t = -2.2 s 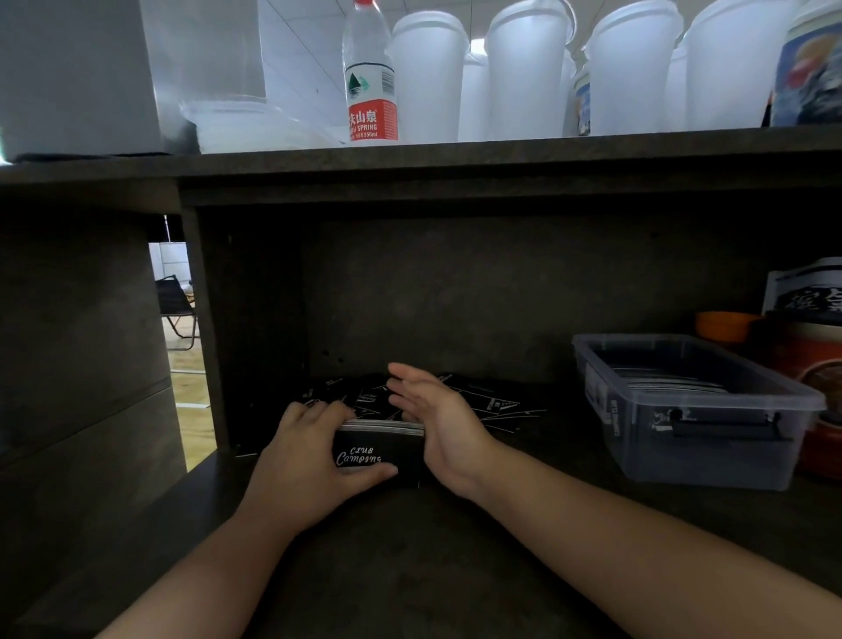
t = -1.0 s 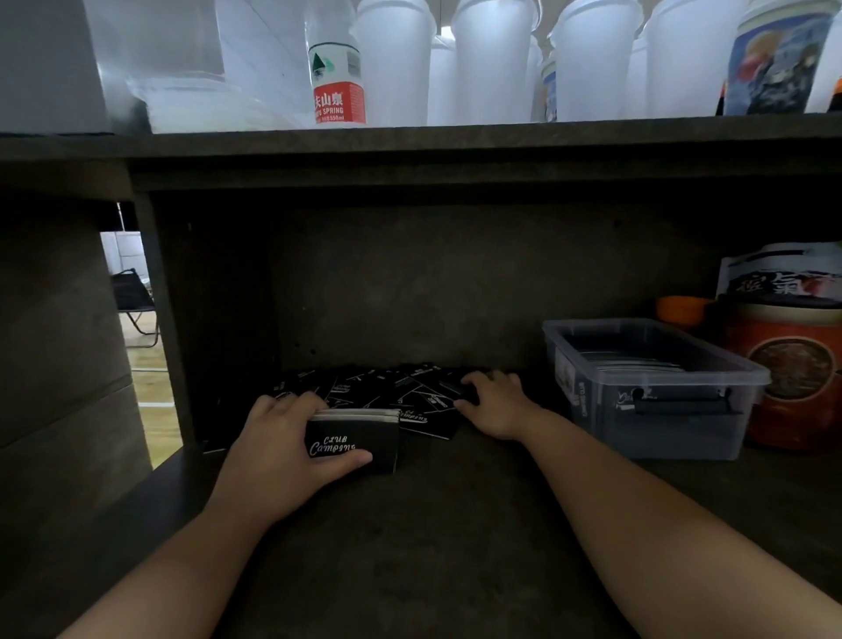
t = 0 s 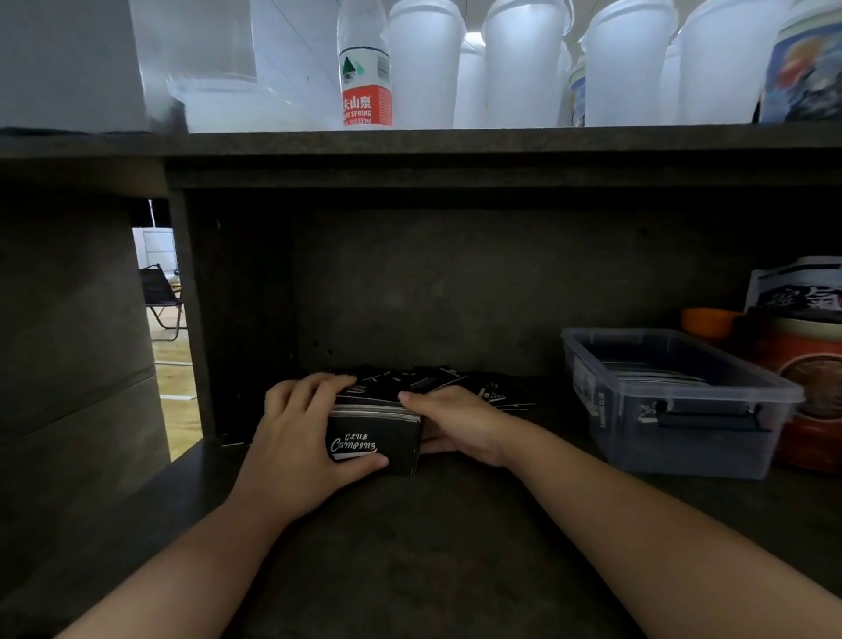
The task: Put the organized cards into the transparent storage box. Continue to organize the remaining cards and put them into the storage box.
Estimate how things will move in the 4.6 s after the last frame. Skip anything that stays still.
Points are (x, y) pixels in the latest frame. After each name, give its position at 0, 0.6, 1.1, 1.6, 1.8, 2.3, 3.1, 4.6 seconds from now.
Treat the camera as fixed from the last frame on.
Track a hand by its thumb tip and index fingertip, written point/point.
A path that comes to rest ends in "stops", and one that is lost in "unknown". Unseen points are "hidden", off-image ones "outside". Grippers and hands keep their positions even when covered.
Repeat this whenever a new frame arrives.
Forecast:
thick stack of black cards: (372, 439) (373, 440) (375, 440) (376, 440) (375, 442) (374, 440) (367, 436) (670, 323)
black printed card: hidden (465, 397) (471, 390) (466, 372) (485, 363) (490, 357) hidden hidden
left hand: (385, 462)/(354, 380) (386, 463)/(356, 410) (387, 462)/(357, 410) (388, 462)/(357, 408) (388, 463)/(357, 410) (387, 461)/(357, 409) (384, 457)/(351, 403) (286, 378)/(303, 399)
right hand: (398, 394)/(389, 414) (463, 407)/(478, 395) (477, 404)/(494, 380) (475, 393)/(495, 355) (504, 372)/(502, 327) (523, 328)/(520, 303) (389, 403)/(376, 414) (686, 308)/(687, 296)

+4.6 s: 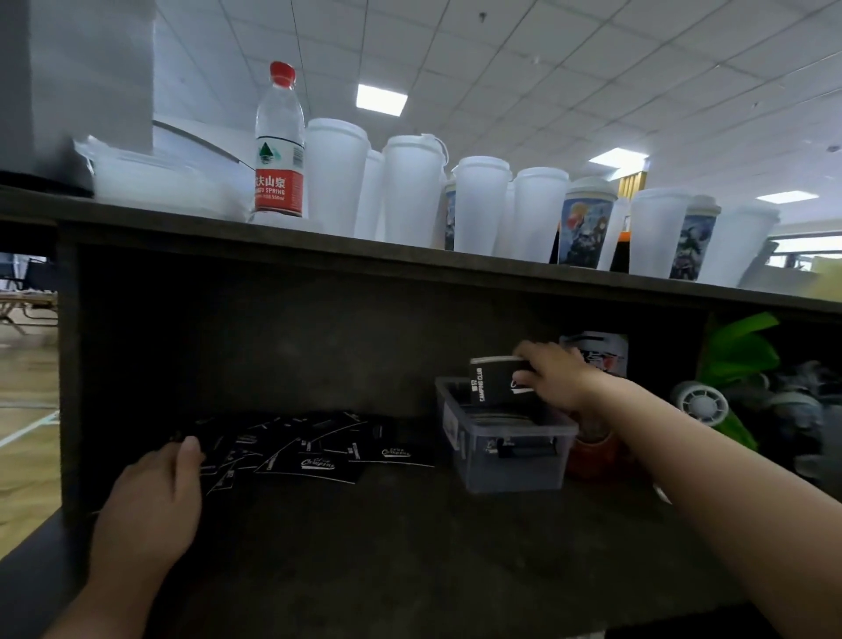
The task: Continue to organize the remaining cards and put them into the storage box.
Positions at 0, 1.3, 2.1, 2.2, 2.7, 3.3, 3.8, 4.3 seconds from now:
thin stack of black cards: hidden hidden hidden hidden (300, 488) (326, 481) (327, 479) (312, 487)
left hand: (187, 436)/(196, 454) (219, 464)/(205, 467) (236, 473)/(223, 454) (228, 473)/(228, 471) (252, 471)/(273, 469) (213, 473)/(163, 465) (208, 472)/(211, 468) (251, 466)/(273, 469)
right hand: (514, 371)/(515, 362) (476, 386)/(470, 394) (386, 448)/(379, 448) (383, 449)/(376, 450) (327, 480)/(312, 464) (337, 471)/(329, 454) (330, 481)/(329, 421) (332, 484)/(322, 444)

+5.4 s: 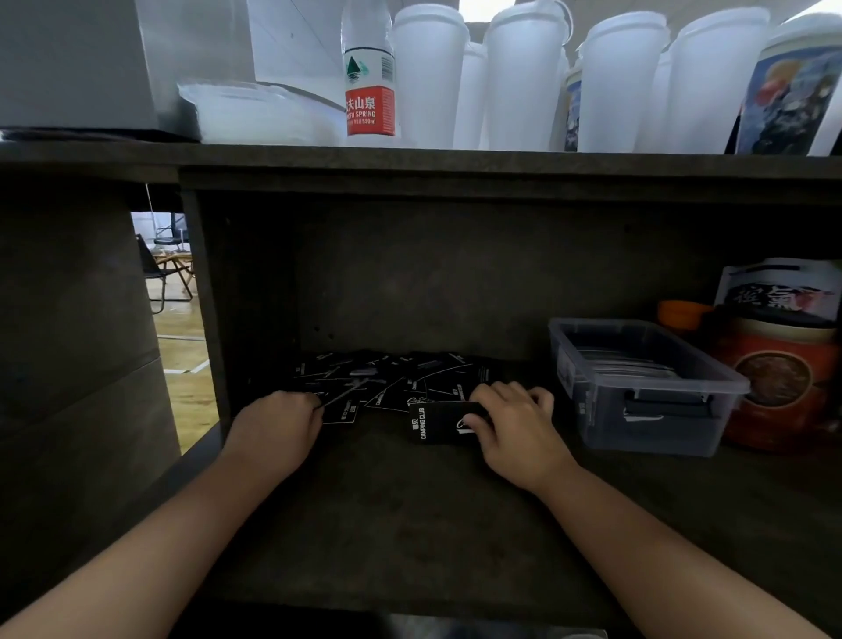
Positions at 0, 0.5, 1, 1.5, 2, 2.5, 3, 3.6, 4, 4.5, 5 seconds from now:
black printed card: hidden (366, 382) (353, 418) (364, 411) hidden hidden hidden hidden hidden hidden hidden
black printed card: hidden hidden hidden hidden hidden (359, 390) (355, 403) (397, 414) hidden hidden hidden
black printed card: hidden hidden hidden hidden (340, 430) (340, 430) (340, 430) (340, 430) (340, 430) (351, 433) (344, 402)
left hand: (325, 403)/(324, 404) (346, 390)/(369, 377) (363, 425)/(372, 409) (358, 432)/(351, 397) (416, 398)/(440, 402) (359, 383)/(343, 357) (360, 409)/(336, 383) (387, 391)/(401, 390) (381, 381)/(375, 385) (348, 437)/(339, 414) (348, 432)/(350, 414)
right hand: (468, 411)/(466, 401) (466, 411)/(462, 401) (471, 406)/(468, 402) (470, 411)/(469, 398) (471, 411)/(464, 385) (468, 408)/(462, 393) (465, 410)/(464, 399) (462, 411)/(463, 367) (464, 411)/(463, 395) stops

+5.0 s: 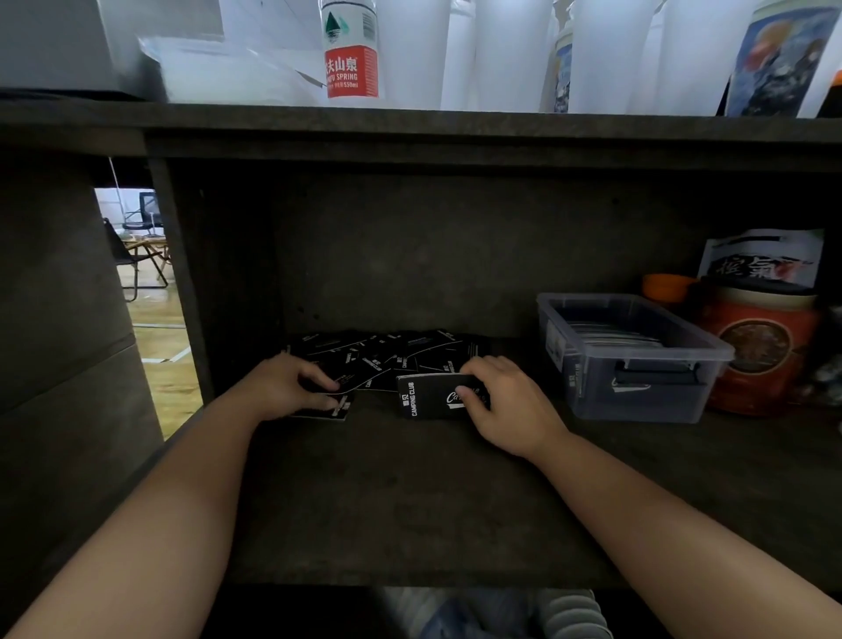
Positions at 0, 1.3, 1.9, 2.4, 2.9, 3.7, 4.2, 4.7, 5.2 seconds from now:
black printed card: hidden hidden (328, 370) (343, 364) (354, 353) hidden hidden hidden hidden
black printed card: hidden hidden hidden hidden hidden hidden (370, 382) (353, 362) (377, 358)
left hand: (339, 411)/(340, 394) (366, 348)/(377, 344) (318, 383)/(293, 359) (323, 355)/(324, 352) (310, 340)/(331, 322) (400, 408)/(423, 390) (353, 393)/(344, 363) (319, 358)/(329, 351) (334, 345)/(338, 321)
right hand: (457, 387)/(457, 375) (452, 387)/(448, 368) (452, 388)/(450, 369) (457, 386)/(455, 370) (456, 388)/(454, 372) (460, 384)/(461, 368) (459, 383)/(460, 368) (459, 383)/(460, 367) (472, 374)/(469, 360)

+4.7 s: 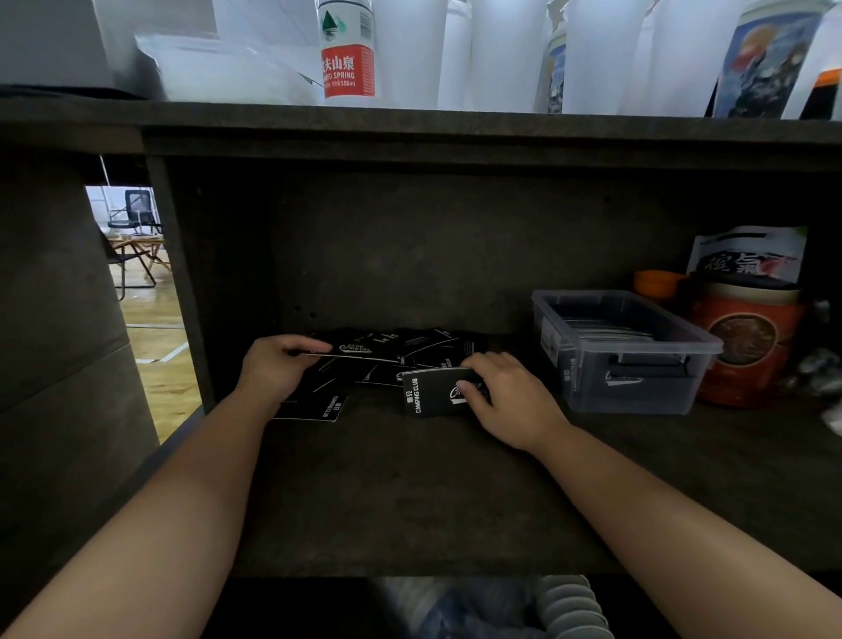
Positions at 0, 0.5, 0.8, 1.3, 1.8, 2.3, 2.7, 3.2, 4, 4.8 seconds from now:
thin stack of black cards: (441, 391) (450, 381) (438, 381) (459, 385) (459, 385) (459, 386) (459, 386) (446, 385) (458, 386) (458, 387)
black printed card: (353, 360) (376, 356) (432, 383) hidden hidden hidden hidden hidden hidden hidden
black printed card: hidden hidden hidden hidden hidden (333, 347) (380, 319) (443, 387) hidden hidden
left hand: (318, 356)/(328, 349) (333, 343)/(337, 320) (394, 373)/(389, 390) (313, 347)/(309, 359) (371, 380)/(328, 360) (318, 363)/(295, 340) (336, 323)/(340, 320) (411, 375)/(413, 337) (381, 371)/(343, 348) (313, 325)/(312, 320)
right hand: (458, 380)/(459, 364) (471, 371)/(468, 357) (467, 369)/(467, 357) (494, 386)/(476, 356) (463, 374)/(470, 360) (463, 373)/(470, 358) (469, 366)/(470, 360) (476, 372)/(468, 355) (491, 375)/(465, 354) (486, 371)/(466, 356)

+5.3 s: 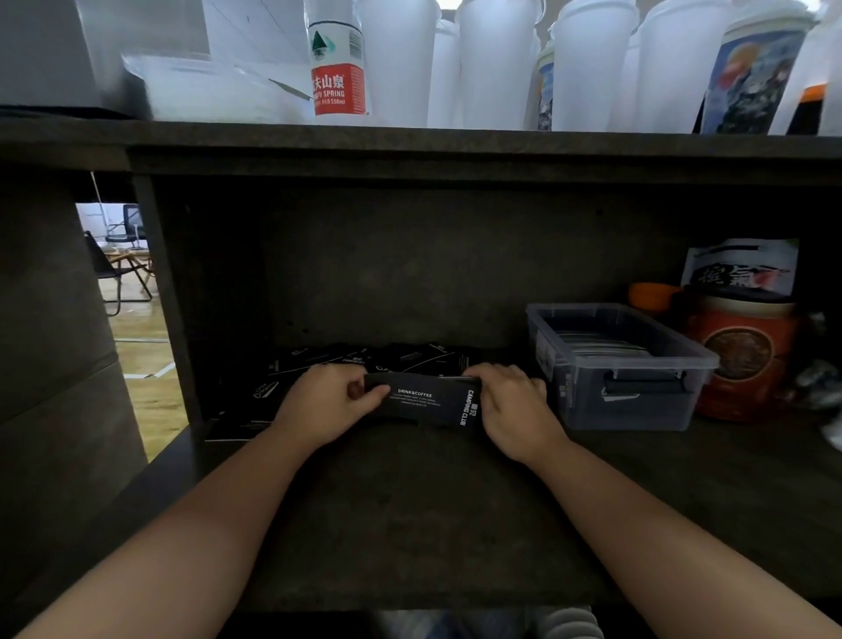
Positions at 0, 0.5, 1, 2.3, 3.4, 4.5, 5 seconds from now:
black printed card: hidden hidden (401, 366) (438, 399) hidden hidden hidden
left hand: (384, 386)/(356, 403) (432, 401)/(414, 393) (409, 376)/(395, 363) (385, 366)/(387, 351) (398, 392)/(381, 352) (435, 383)/(410, 398) (404, 393)/(390, 367)
right hand: (484, 385)/(461, 368) (485, 399)/(464, 366) (460, 382)/(462, 372) (484, 393)/(466, 358) (468, 385)/(464, 367) (476, 388)/(467, 359) (460, 389)/(460, 376)

